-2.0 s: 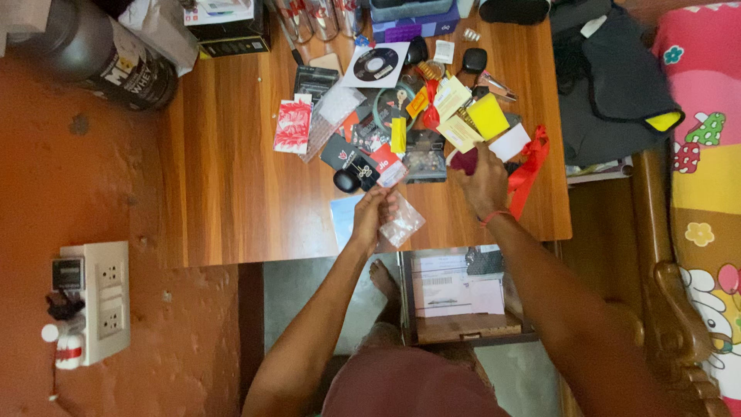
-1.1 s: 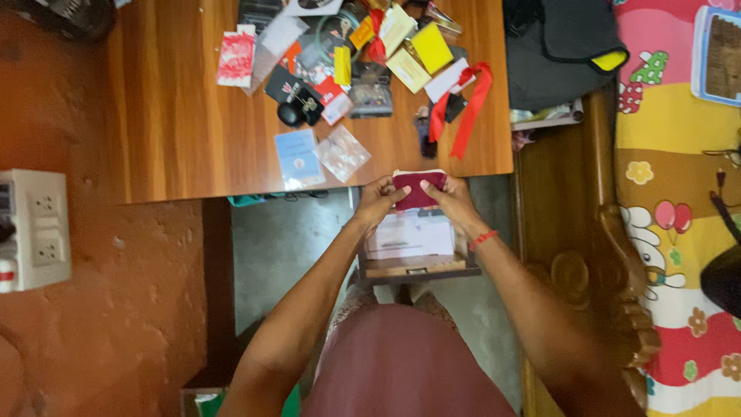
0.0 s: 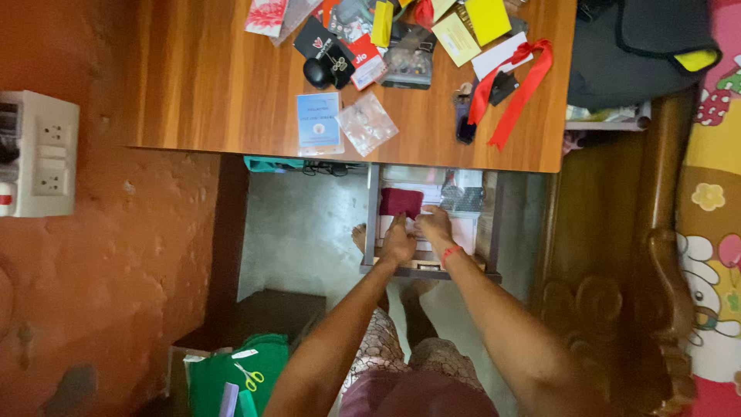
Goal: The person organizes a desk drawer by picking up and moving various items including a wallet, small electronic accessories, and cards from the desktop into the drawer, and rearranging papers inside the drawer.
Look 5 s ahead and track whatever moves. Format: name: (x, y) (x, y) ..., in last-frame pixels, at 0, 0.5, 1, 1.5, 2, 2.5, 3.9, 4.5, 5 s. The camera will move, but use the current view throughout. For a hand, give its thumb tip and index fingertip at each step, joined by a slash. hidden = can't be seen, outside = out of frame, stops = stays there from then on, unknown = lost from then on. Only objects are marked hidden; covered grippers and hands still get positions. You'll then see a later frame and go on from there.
bunch of black, grey and red tags: (345, 17) (345, 17) (345, 17) (345, 17) (345, 17) (345, 17) (376, 9) (397, 35) (433, 86)
left hand: (411, 235)/(402, 209) (406, 232)/(407, 220) (408, 204)/(410, 202) (355, 106)/(358, 103) (333, 73)/(321, 57) (333, 59)/(324, 47) (340, 27)/(324, 18) (392, 39)/outside (433, 94)/(427, 83)
right hand: (418, 217)/(421, 207) (413, 213)/(406, 212) (417, 198)/(415, 196) (392, 116)/(389, 114) (358, 57)/(364, 45) (364, 42)/(378, 19) (403, 16)/(404, 14) (434, 39)/(433, 33) (469, 79)/(466, 73)

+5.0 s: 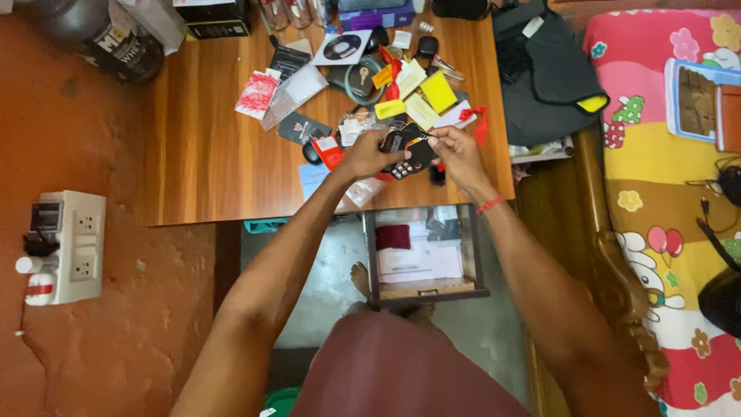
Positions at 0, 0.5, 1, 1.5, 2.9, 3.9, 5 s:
bunch of black, grey and red tags: (406, 151) (439, 199) (465, 205) (459, 217) (428, 254) (402, 220) (402, 220)
left hand: (408, 158)/(401, 150) (437, 182)/(437, 168) (451, 179)/(451, 173) (450, 207)/(448, 195) (401, 257)/(404, 249) (395, 244)/(386, 237) (380, 219)/(383, 215)
right hand: (432, 142)/(429, 138) (461, 173)/(458, 165) (469, 199)/(470, 185) (464, 205)/(459, 198) (454, 250)/(455, 245) (428, 239)/(420, 241) (427, 216)/(419, 214)

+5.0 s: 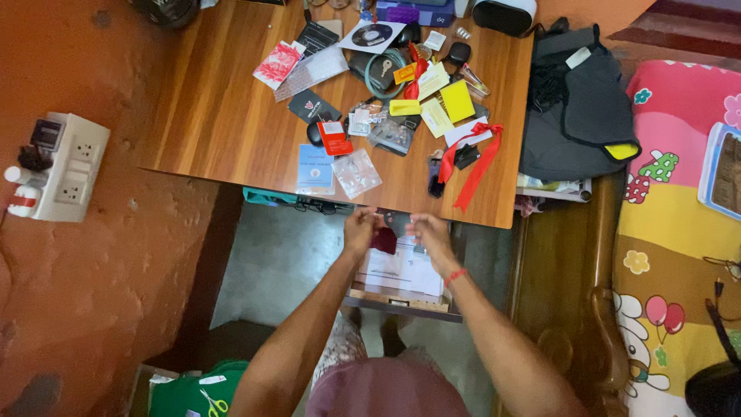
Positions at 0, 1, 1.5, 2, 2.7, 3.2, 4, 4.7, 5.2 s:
pale teal ring with a yellow tag: (386, 74) (386, 74) (385, 76) (397, 68) (447, 142) (450, 193) (439, 221) (429, 219) (430, 217)
left hand: (372, 216)/(376, 212) (322, 121)/(328, 117) (333, 120)/(336, 115) (342, 118)/(347, 113) (419, 130)/(426, 134) (442, 179)/(445, 185) (448, 209)/(453, 211) (442, 198)/(446, 213) (441, 198)/(439, 212)
right hand: (418, 224)/(412, 220) (377, 99)/(385, 98) (367, 99)/(377, 98) (392, 87)/(396, 86) (468, 158)/(460, 153) (460, 202)/(465, 203) (460, 194)/(462, 184) (454, 196)/(452, 195) (446, 204)/(444, 197)

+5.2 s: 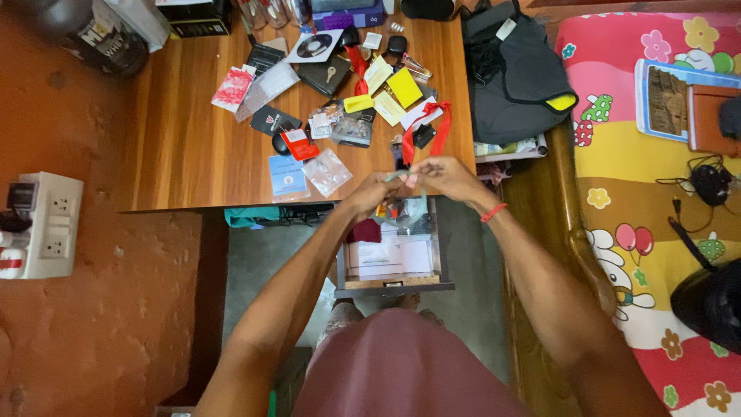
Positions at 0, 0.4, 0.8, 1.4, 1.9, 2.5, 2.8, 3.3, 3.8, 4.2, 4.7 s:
pale teal ring with a yellow tag: (402, 195) (402, 207) (408, 251) (385, 231) (378, 216) (367, 211) stops
clear bubble wrap sleeve: (266, 89) (266, 89) (266, 89) (266, 89) (266, 89) (266, 89) (266, 89) (266, 89) (266, 89) (270, 83) (303, 97)
left hand: (408, 175)/(410, 189) (389, 198)/(385, 197) (391, 231)/(370, 198) (361, 227)/(364, 224) (364, 213)/(368, 214) (371, 231)/(371, 245) (356, 189)/(359, 192) (308, 144)/(312, 142) (261, 108)/(259, 103) (269, 120)/(266, 112) (279, 105)/(265, 104)
right hand: (414, 179)/(411, 174) (425, 206)/(423, 208) (416, 236)/(413, 232) (398, 233)/(403, 235) (383, 223)/(384, 220) (376, 223)/(379, 224) (372, 186)/(372, 187) (360, 126)/(359, 127) (323, 100)/(323, 102) (296, 87)/(298, 90) (339, 102)/(340, 103)

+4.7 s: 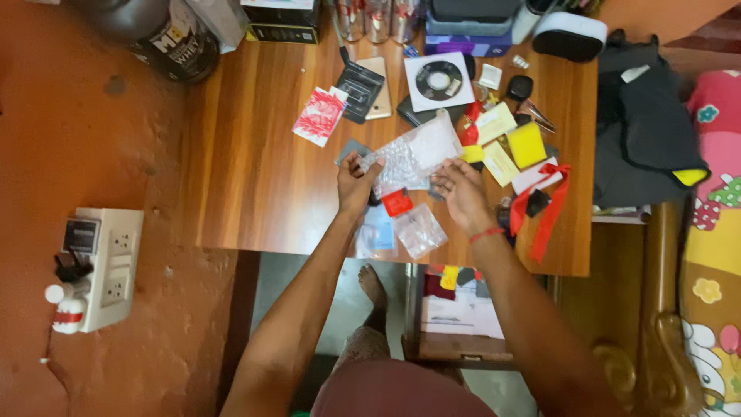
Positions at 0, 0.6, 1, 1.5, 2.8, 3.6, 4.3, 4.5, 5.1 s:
clear bubble wrap sleeve: (410, 155) (472, 290) (466, 281) (461, 271) stops
black leather wallet: (424, 111) (424, 111) (424, 111) (424, 111) (424, 111) (414, 129) (455, 209) (486, 246) (506, 303)
left hand: (380, 161)/(359, 151) (448, 285)/(445, 283) (442, 291)/(444, 290) (463, 299)/(456, 276) (410, 159)/(410, 156) (410, 125)/(400, 126) (451, 206)/(447, 201) (481, 246)/(475, 233) (490, 308)/(482, 302)
right hand: (447, 163)/(447, 163) (508, 296)/(505, 292) (495, 295)/(492, 288) (474, 269)/(480, 258) (454, 152)/(459, 149) (447, 138)/(443, 135) (471, 203)/(466, 194) (502, 244)/(496, 230) (522, 318)/(515, 301)

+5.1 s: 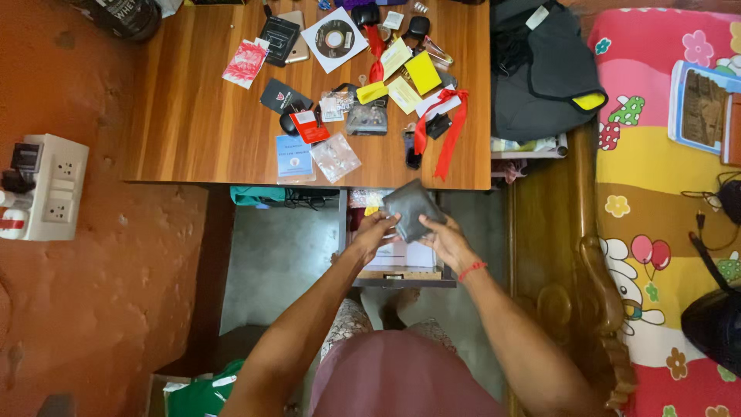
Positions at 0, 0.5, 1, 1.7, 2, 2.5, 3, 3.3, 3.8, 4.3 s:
black leather wallet: (413, 211) (397, 234) (385, 231) (374, 248) (368, 246) (369, 249) (367, 243) stops
left hand: (398, 216)/(396, 216) (383, 237)/(381, 235) (375, 232)/(365, 214) (368, 250)/(374, 229) (368, 256)/(376, 234) (369, 251)/(375, 242) (337, 177)/(343, 171) (316, 141)/(320, 137) (297, 84)/(302, 81) (300, 85)/(304, 78)
right hand: (424, 218)/(423, 210) (408, 232)/(409, 227) (405, 230)/(411, 214) (387, 248)/(387, 239) (389, 251)/(384, 227) (389, 246)/(393, 236) (383, 179)/(385, 174) (367, 148)/(368, 145) (358, 76)/(357, 74) (353, 51)/(355, 54)

